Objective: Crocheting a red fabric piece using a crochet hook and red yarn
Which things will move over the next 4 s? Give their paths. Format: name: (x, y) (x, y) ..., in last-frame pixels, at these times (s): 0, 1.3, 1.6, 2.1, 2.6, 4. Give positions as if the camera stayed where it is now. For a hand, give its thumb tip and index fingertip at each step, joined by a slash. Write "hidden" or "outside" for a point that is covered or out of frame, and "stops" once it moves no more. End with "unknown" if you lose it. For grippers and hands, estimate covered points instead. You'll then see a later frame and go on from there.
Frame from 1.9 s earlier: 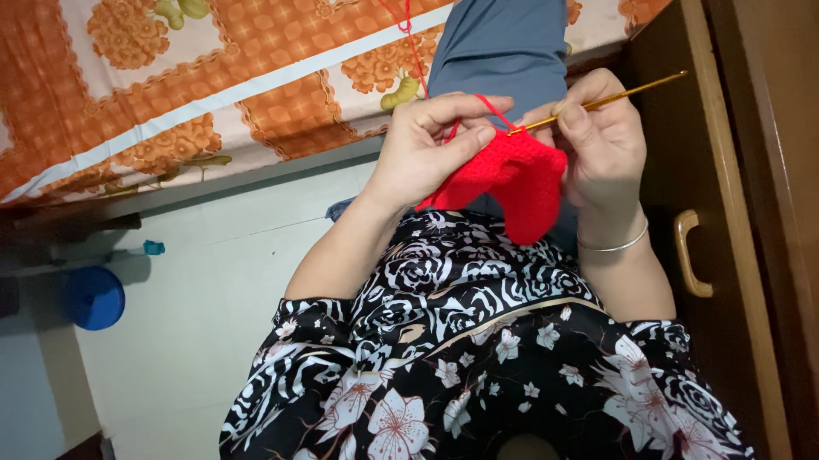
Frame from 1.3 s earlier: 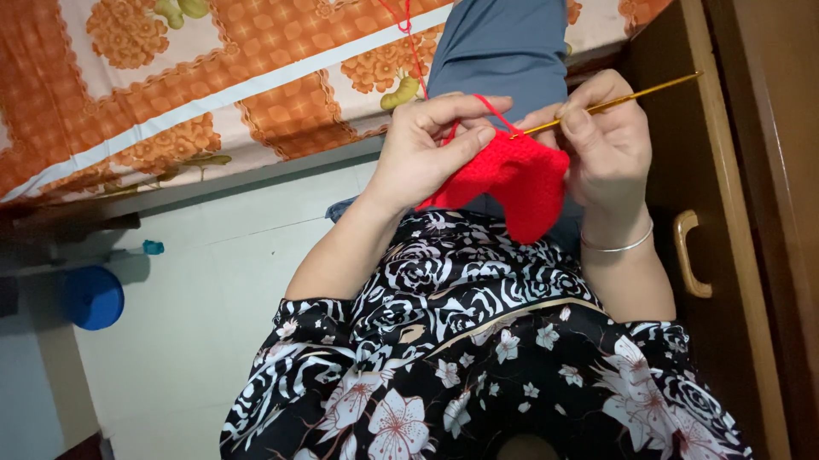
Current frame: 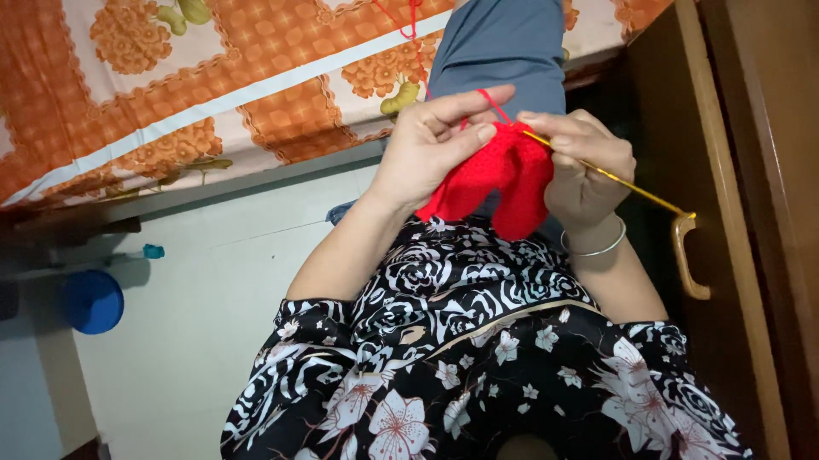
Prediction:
gold crochet hook: (607, 174) (578, 112) (585, 128) (581, 120) (606, 137) (601, 119)
left hand: (489, 139)/(504, 94) (505, 122)/(501, 89) (496, 121)/(495, 91) (489, 138)/(497, 92) (496, 148)/(502, 93) (508, 149)/(518, 110)
right hand: (553, 156)/(556, 143) (570, 103)/(559, 108) (549, 118)/(556, 123) (556, 119)/(560, 122) (551, 135)/(557, 129) (581, 121)/(568, 122)

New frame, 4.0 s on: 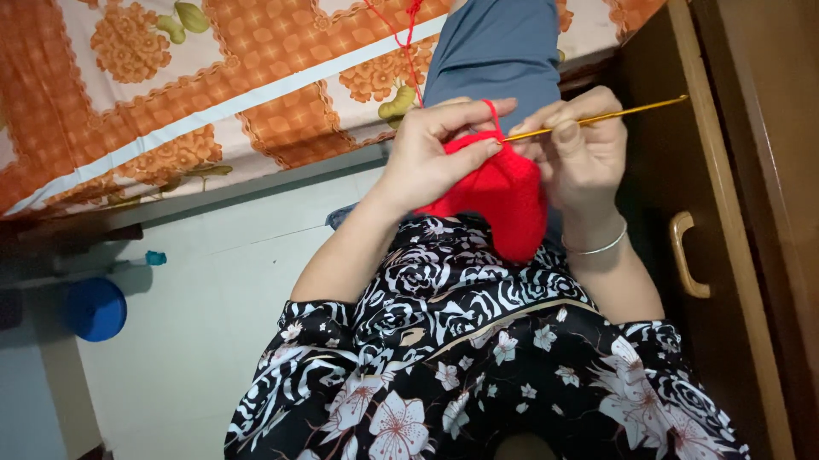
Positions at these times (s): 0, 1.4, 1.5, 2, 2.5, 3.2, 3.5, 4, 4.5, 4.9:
red crocheted fabric piece with its yarn: (498, 187) (501, 182) (500, 183) (509, 175) (495, 176) (509, 177) (505, 167) (509, 172) (508, 175) (510, 169)
gold crochet hook: (595, 119) (575, 110) (578, 110) (604, 123) (550, 172) (601, 130) (570, 154) (574, 119) (573, 113) (575, 127)
left hand: (503, 150)/(512, 111) (481, 148)/(493, 116) (479, 148)/(493, 121) (478, 145)/(496, 109) (510, 140)/(503, 102) (486, 134)/(505, 100) (488, 143)/(507, 95) (507, 137)/(501, 81) (501, 121)/(501, 95) (501, 136)/(492, 73)
right hand: (574, 122)/(563, 123) (558, 118)/(556, 113) (556, 121)/(556, 114) (552, 124)/(569, 119) (519, 144)/(508, 141) (565, 135)/(560, 129) (522, 136)/(534, 129) (559, 119)/(556, 104) (557, 110)/(543, 96) (542, 128)/(540, 115)

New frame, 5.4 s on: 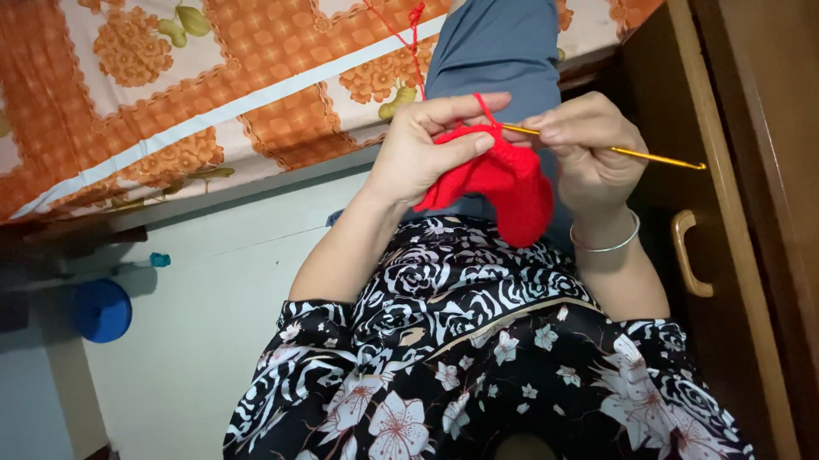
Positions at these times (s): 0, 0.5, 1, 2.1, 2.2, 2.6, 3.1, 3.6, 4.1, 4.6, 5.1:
red crocheted fabric piece with its yarn: (499, 180) (491, 188) (494, 189) (504, 179) (501, 182) (497, 187) (503, 171) (491, 179) (488, 179) (487, 172) (472, 121)
gold crochet hook: (601, 146) (607, 137) (598, 150) (603, 169) (604, 167) (609, 130) (569, 125) (574, 110) (573, 108) (570, 102) (464, 39)
left hand: (503, 146)/(504, 98) (483, 152)/(498, 112) (478, 151)/(505, 113) (503, 144)/(511, 98) (500, 153)/(516, 106) (485, 143)/(507, 110) (490, 142)/(505, 94) (462, 146)/(487, 115) (450, 159)/(485, 113) (472, 129)/(486, 89) (380, 85)/(375, 57)
right hand: (560, 135)/(549, 132) (570, 131)/(556, 134) (561, 144)/(549, 144) (561, 150)/(550, 153) (567, 148)/(552, 151) (591, 123)/(573, 131) (549, 127)/(541, 112) (557, 116)/(545, 112) (548, 116)/(540, 116) (514, 126)/(515, 97) (575, 122)/(580, 103)

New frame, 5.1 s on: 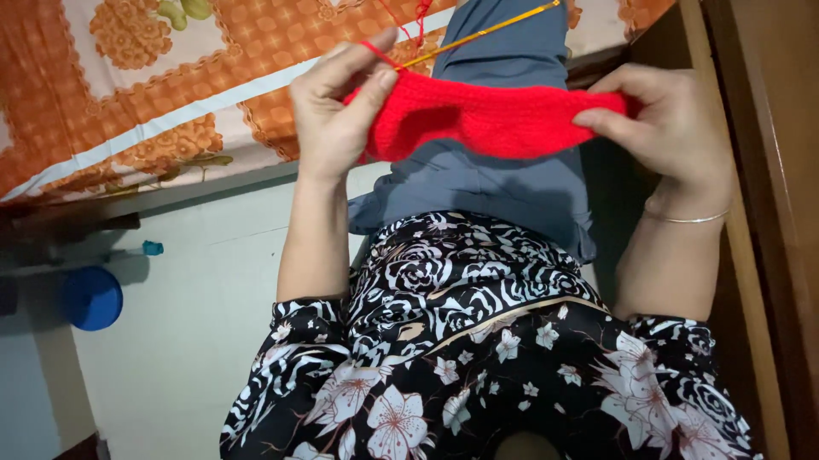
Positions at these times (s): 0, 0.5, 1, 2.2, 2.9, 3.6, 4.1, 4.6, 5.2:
red crocheted fabric piece with its yarn: (484, 119) (489, 133) (465, 115) (486, 134) (489, 137) stops
gold crochet hook: (480, 34) (464, 36) (483, 56) (486, 65) (491, 66) (492, 68) stops
left hand: (392, 78)/(389, 50) (375, 77)/(369, 37) (391, 90)/(386, 50) (397, 91)/(399, 57) (401, 91)/(403, 57) (407, 92)/(405, 65) (409, 90)/(406, 55) (408, 92)/(407, 57) (409, 93)/(407, 63)
right hand: (586, 123)/(592, 104) (596, 131)/(606, 123) (567, 128)/(539, 103) (594, 134)/(556, 105) (598, 135)/(560, 109) (598, 140)/(561, 111) stops

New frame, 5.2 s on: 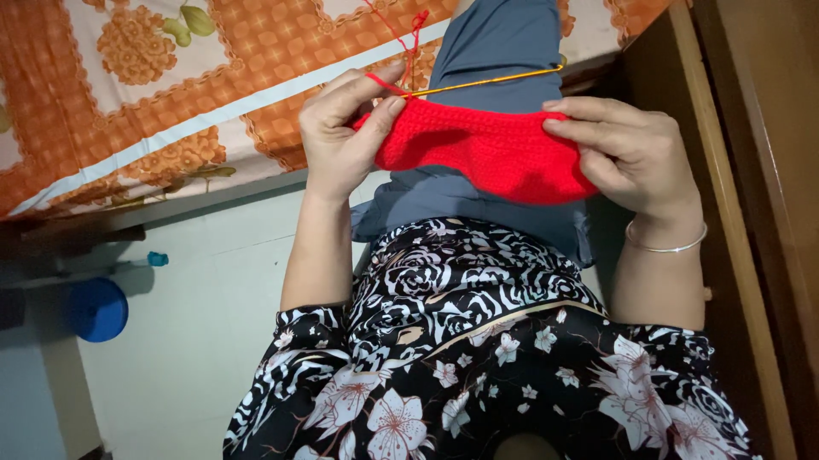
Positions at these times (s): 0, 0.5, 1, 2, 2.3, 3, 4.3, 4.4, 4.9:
red crocheted fabric piece with its yarn: (484, 148) (483, 148) (490, 150) (507, 149) (510, 199) (508, 189) (497, 175) (499, 174) (504, 171)
gold crochet hook: (485, 82) (484, 82) (493, 88) (519, 94) (583, 173) (581, 145) (593, 123) (594, 123) (601, 116)
left hand: (402, 104)/(398, 75) (400, 105)/(399, 75) (405, 108)/(408, 91) (430, 115)/(431, 74) (500, 165)/(510, 135) (485, 163)/(502, 109) (423, 159)/(486, 104) (450, 163)/(489, 100) (447, 157)/(484, 90)
right hand: (588, 148)/(553, 124) (588, 150)/(553, 124) (597, 149)/(563, 123) (597, 136)/(581, 99) (515, 200)/(514, 140) (534, 148)/(537, 147) (546, 129)/(552, 127) (543, 128)/(551, 126) (550, 123)/(559, 119)

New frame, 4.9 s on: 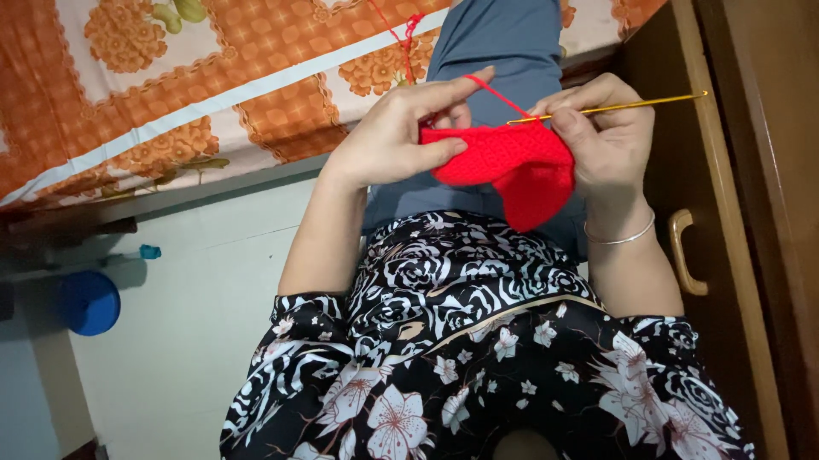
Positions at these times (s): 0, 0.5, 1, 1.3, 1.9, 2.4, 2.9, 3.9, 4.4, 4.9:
red crocheted fabric piece with its yarn: (507, 164) (511, 165) (528, 155) (516, 117) (504, 125) (525, 150) (514, 137) (515, 144) (516, 139) (505, 133)
gold crochet hook: (607, 109) (598, 106) (523, 70) (488, 54) (491, 70) (522, 85) (508, 76) (520, 87) (523, 79) (484, 82)
left hand: (449, 149)/(489, 81) (504, 128)/(487, 121) (468, 89)/(461, 95) (448, 83)/(441, 92) (450, 84)/(444, 87) (465, 91)/(460, 98) (453, 86)/(447, 91) (465, 91)/(461, 95) (470, 85)/(467, 89) (435, 84)/(434, 87)
right hand: (554, 115)/(564, 111) (534, 120)/(541, 115) (565, 129)/(563, 75) (462, 181)/(454, 140) (566, 79)/(579, 42) (604, 144)/(595, 120) (588, 115)/(587, 104) (583, 116)/(584, 106) (584, 105)/(580, 95) (479, 181)/(500, 127)

